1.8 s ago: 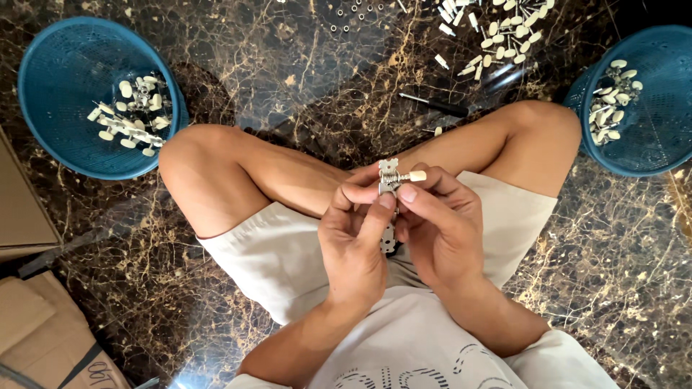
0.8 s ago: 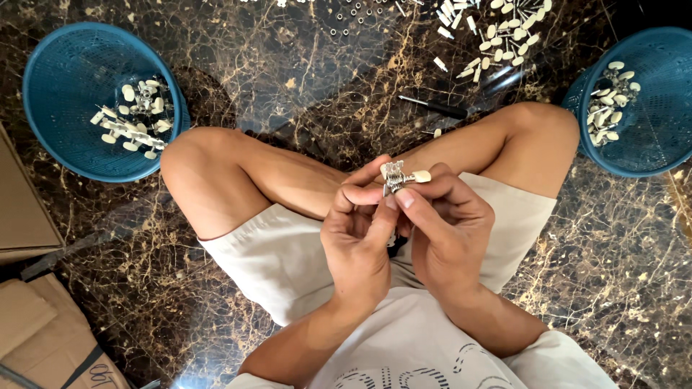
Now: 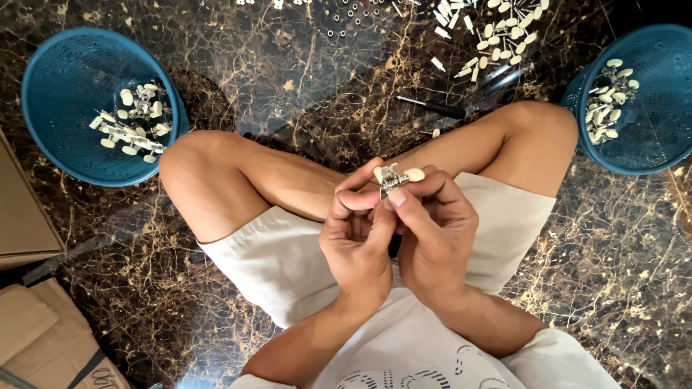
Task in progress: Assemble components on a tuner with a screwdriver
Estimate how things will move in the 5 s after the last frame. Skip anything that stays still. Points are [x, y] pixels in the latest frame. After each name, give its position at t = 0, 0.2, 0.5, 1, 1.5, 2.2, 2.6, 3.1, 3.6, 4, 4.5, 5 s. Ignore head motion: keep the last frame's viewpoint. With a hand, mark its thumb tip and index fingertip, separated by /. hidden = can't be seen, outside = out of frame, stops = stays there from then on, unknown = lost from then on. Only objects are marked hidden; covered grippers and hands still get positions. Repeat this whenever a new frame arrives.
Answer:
metal tuner plate with cream knob: [388, 187] [387, 187] [383, 191] [385, 184] [387, 185] [385, 183] [376, 183] [384, 194] [398, 203] [393, 200] [406, 209] [405, 198]
small metal gear: hidden hidden [385, 186] hidden hidden hidden [392, 185] [415, 186] hidden hidden hidden hidden
left hand: [390, 199]/[380, 205] [390, 198]/[379, 203] [385, 197]/[376, 199] [390, 197]/[380, 203] [390, 198]/[379, 202] [391, 193]/[382, 197] [380, 189]/[368, 194] [382, 198]/[367, 208] [380, 205]/[384, 222] [375, 201]/[375, 220] [386, 207]/[381, 229] [399, 209]/[375, 196]
right hand: [395, 190]/[403, 197] [395, 192]/[404, 194] [399, 193]/[407, 192] [393, 192]/[407, 192] [392, 189]/[403, 177] [393, 187]/[402, 187] [394, 189]/[396, 182] [420, 187]/[422, 182] [415, 195]/[413, 187] [410, 173]/[396, 167] [410, 203]/[401, 168] [411, 195]/[413, 172]

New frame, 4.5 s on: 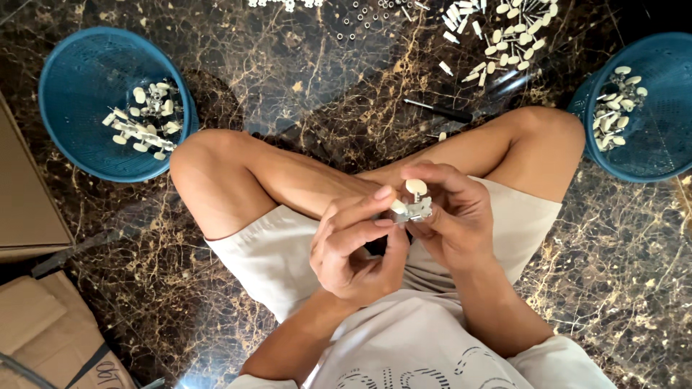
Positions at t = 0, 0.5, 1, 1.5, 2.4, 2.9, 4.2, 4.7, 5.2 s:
metal tuner plate with cream knob: [413, 210] [412, 199] [401, 205] [396, 205] [391, 205] [390, 207] [391, 196] [395, 193] [397, 192]
small metal gear: hidden hidden hidden hidden [437, 182] [433, 215] [398, 197] stops
left hand: [393, 207]/[388, 228] [406, 210]/[382, 196] [394, 203]/[387, 191] [395, 201]/[387, 180] [394, 205]/[382, 184] [389, 205]/[377, 188] [391, 203]/[379, 194] [390, 202]/[383, 187] [392, 205]/[386, 187]
right hand: [417, 204]/[408, 170] [418, 196]/[420, 173] [409, 191]/[423, 173] [433, 145]/[420, 150] [439, 191]/[439, 171] [434, 229]/[441, 209] [406, 196]/[405, 197] [406, 192]/[404, 191] [406, 195]/[411, 191]

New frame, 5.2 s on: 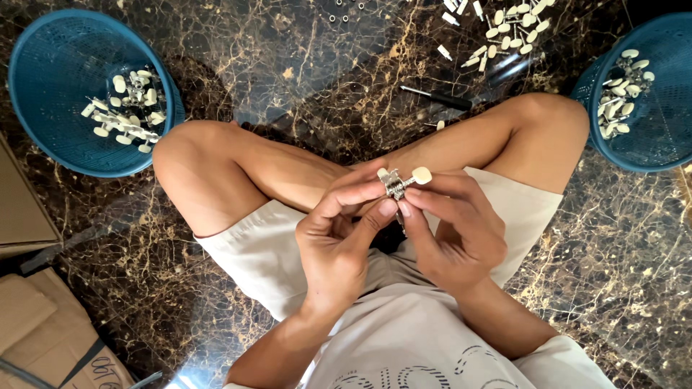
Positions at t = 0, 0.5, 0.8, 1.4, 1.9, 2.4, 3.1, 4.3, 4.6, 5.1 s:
metal tuner plate with cream knob: [395, 191] [393, 193] [396, 193] [387, 194] [381, 196] [379, 199] [378, 199] [375, 201] [383, 203] [390, 203]
small metal gear: [398, 194] [398, 198] [398, 198] hidden hidden hidden [378, 179] [375, 185] [384, 189] [391, 187]
left hand: [389, 204]/[383, 185] [389, 206]/[382, 187] [388, 208]/[382, 189] [386, 206]/[380, 193] [392, 204]/[374, 184] [375, 190]/[365, 178] [374, 188]/[362, 172] [372, 193]/[356, 180] [381, 196]/[363, 182] [388, 197]/[373, 184]
right hand: [404, 194]/[409, 191] [402, 198]/[406, 193] [404, 199]/[408, 195] [398, 204]/[398, 201] [382, 217]/[389, 216] [374, 219]/[380, 204] [374, 210]/[380, 206] [404, 75]/[404, 73] [406, 73]/[412, 76] [435, 187]/[445, 176]

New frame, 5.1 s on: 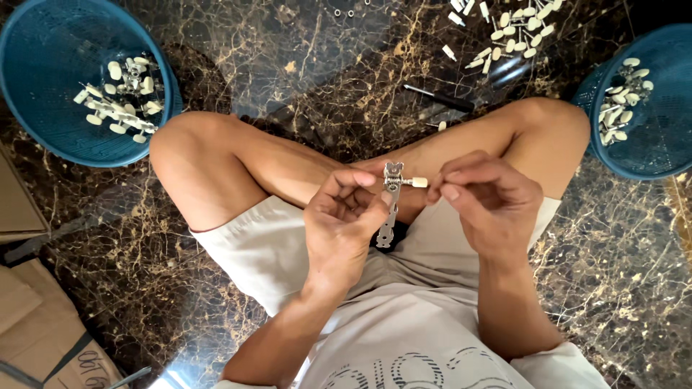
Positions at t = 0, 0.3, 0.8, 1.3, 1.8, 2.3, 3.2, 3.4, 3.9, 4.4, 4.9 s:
metal tuner plate with cream knob: [390, 203] [394, 204] [399, 207] [392, 209] [384, 206] [387, 203] [373, 197] [374, 195] [388, 198] stops
black-handled screwdriver: [441, 97] [441, 97] [441, 97] [441, 97] [441, 97] [435, 99] [355, 84] [416, 81] [449, 209] [436, 216] [431, 215]
small metal gear: [393, 187] [395, 189] [401, 192] [393, 188] [385, 187] [388, 185] [373, 181] [375, 178] [389, 179] stops
left hand: [389, 197]/[374, 183] [392, 197]/[380, 186] [399, 200]/[387, 189] [393, 196]/[383, 186] [381, 193]/[371, 188] [388, 194]/[375, 183] [372, 190]/[361, 181] [371, 186]/[358, 181] [385, 187]/[372, 180] stops
right hand: [437, 189]/[447, 178] [433, 214]/[446, 196] [405, 201]/[409, 195] [392, 191]/[394, 185] [469, 95]/[468, 89] [442, 102]/[446, 97] [345, 91]/[353, 80] [417, 74]/[416, 64] [458, 215]/[524, 199] [452, 217]/[512, 206] [442, 219]/[489, 218]

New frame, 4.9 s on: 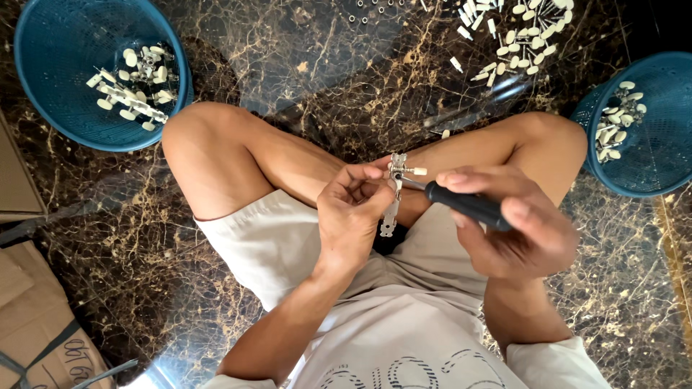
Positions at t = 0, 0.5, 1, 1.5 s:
black-handled screwdriver: [455, 199] [428, 209] [431, 209] [438, 209]
right hand: [456, 212]/[509, 206] [450, 223]/[450, 228] [432, 243]/[452, 241] [453, 243]/[469, 250]

